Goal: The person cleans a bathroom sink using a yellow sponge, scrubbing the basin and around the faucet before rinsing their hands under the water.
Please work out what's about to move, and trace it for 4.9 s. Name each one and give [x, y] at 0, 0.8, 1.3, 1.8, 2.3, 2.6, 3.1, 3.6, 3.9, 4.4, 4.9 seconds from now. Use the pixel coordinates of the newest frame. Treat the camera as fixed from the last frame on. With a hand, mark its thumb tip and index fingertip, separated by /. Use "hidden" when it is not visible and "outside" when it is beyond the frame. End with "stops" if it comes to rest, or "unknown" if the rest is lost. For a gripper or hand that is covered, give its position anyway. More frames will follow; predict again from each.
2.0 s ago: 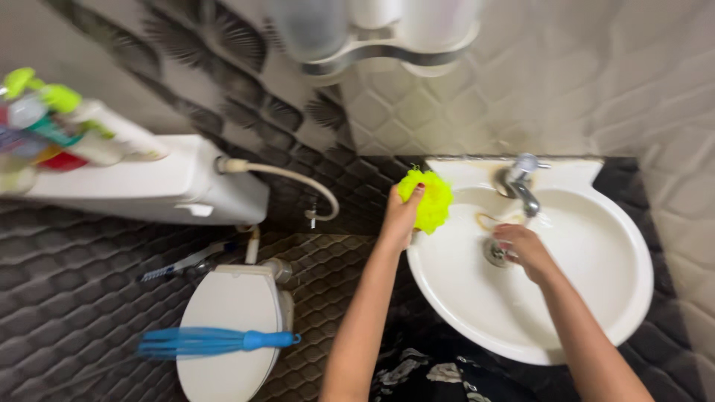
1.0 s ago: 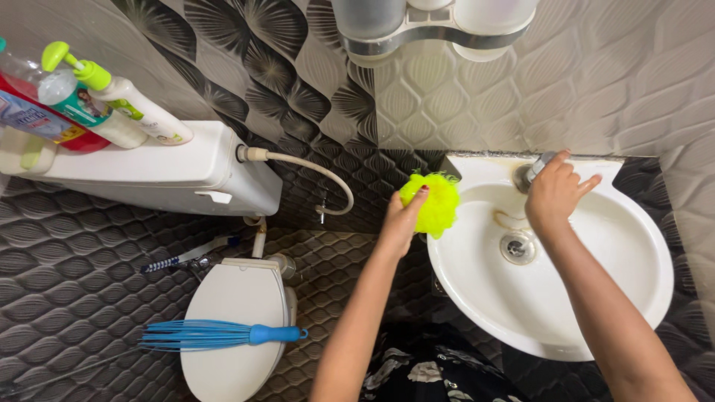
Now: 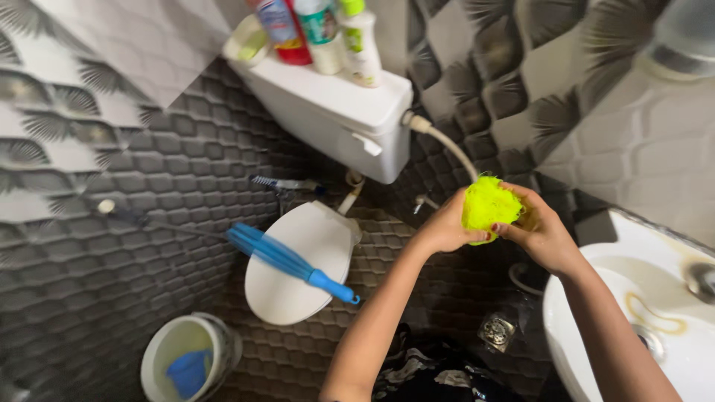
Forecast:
yellow mesh sponge: [490, 205] [359, 88] [380, 90] [380, 91] [379, 91] [370, 80] stops
chrome faucet knob: outside outside outside outside outside outside outside outside [679, 221] [695, 234] [713, 247]
white bottle with green pump: [359, 45] [359, 45] [359, 45] [366, 23] [343, 32] [343, 32] [343, 32] [343, 32] [343, 32] hidden hidden
left hand: [491, 240]/[480, 182] [370, 108]/[338, 81] [380, 106]/[368, 86] [378, 111]/[385, 93] [378, 92]/[370, 97] [364, 106]/[363, 87] [459, 144]/[468, 135] [577, 269]/[589, 271] [568, 276]/[574, 280] [575, 293]/[586, 294] [602, 284]/[610, 290]
right hand: [497, 229]/[499, 187] [494, 172]/[489, 153] [421, 99]/[427, 72] [396, 56]/[399, 33] [396, 65]/[401, 46] [419, 94]/[421, 75] [472, 157]/[472, 139] [658, 248]/[687, 239] [603, 245]/[632, 230] [641, 257]/[648, 239] [611, 302]/[601, 291]

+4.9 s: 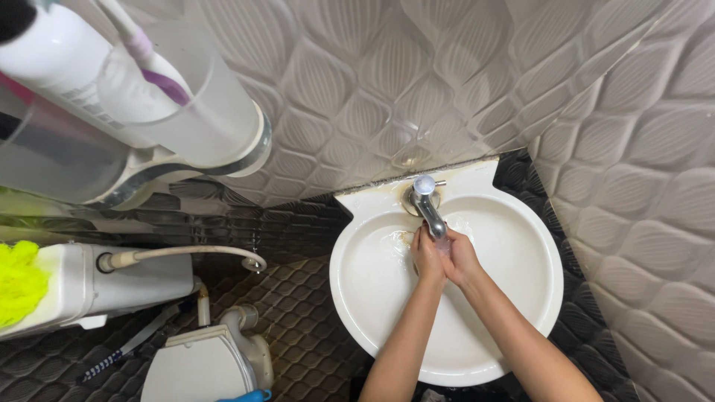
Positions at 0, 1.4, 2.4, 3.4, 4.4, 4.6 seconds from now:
left hand: [423, 225]/[435, 222] [403, 198]/[409, 196] [423, 221]/[434, 218] [378, 172]/[387, 164] [418, 230]/[430, 230] [404, 224]/[422, 223]
right hand: [442, 229]/[430, 226] [476, 216]/[461, 212] [440, 226]/[430, 226] [472, 183]/[459, 177] [434, 235]/[423, 234] [429, 224]/[415, 224]

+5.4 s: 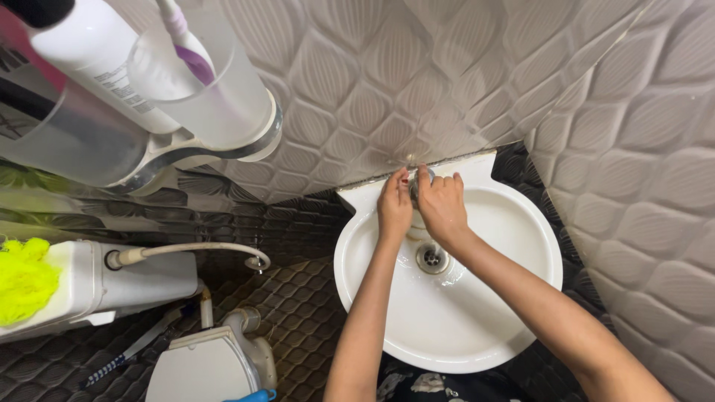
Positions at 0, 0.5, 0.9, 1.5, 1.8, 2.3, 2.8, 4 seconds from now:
left hand: [403, 183]/[404, 169] [426, 193]/[409, 173] [411, 209]/[396, 181] [375, 201]/[351, 191] [419, 213]/[408, 184] [418, 210]/[381, 181] [379, 207]/[333, 204] [411, 226]/[422, 219]
right hand: [429, 189]/[428, 160] [427, 212]/[429, 175] [451, 188]/[450, 162] [479, 176]/[499, 153] [432, 207]/[430, 182] [459, 194]/[469, 157] [432, 193]/[436, 177] [433, 223]/[425, 223]

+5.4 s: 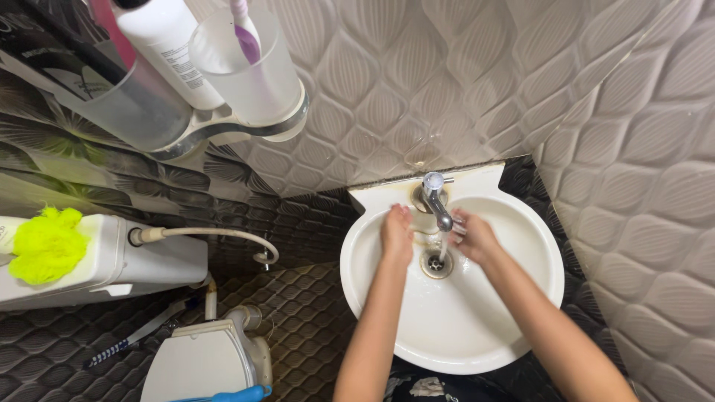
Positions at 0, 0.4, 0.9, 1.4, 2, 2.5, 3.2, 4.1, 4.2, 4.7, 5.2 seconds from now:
left hand: [397, 207]/[403, 204] [434, 219]/[446, 218] [412, 233]/[426, 228] [414, 177]/[417, 172] [447, 199]/[426, 177] [399, 205]/[367, 187] [433, 214]/[444, 215] [364, 233]/[365, 241] [349, 254]/[358, 274] [350, 253]/[351, 241] [413, 322]/[403, 312]
right hand: [456, 211]/[449, 210] [452, 220]/[441, 217] [428, 232]/[418, 232] [450, 159]/[440, 154] [448, 203]/[441, 195] [500, 189]/[533, 180] [452, 220]/[444, 216] [373, 243]/[359, 246] [383, 259]/[374, 265] [453, 219]/[447, 213] [412, 279]/[404, 283]

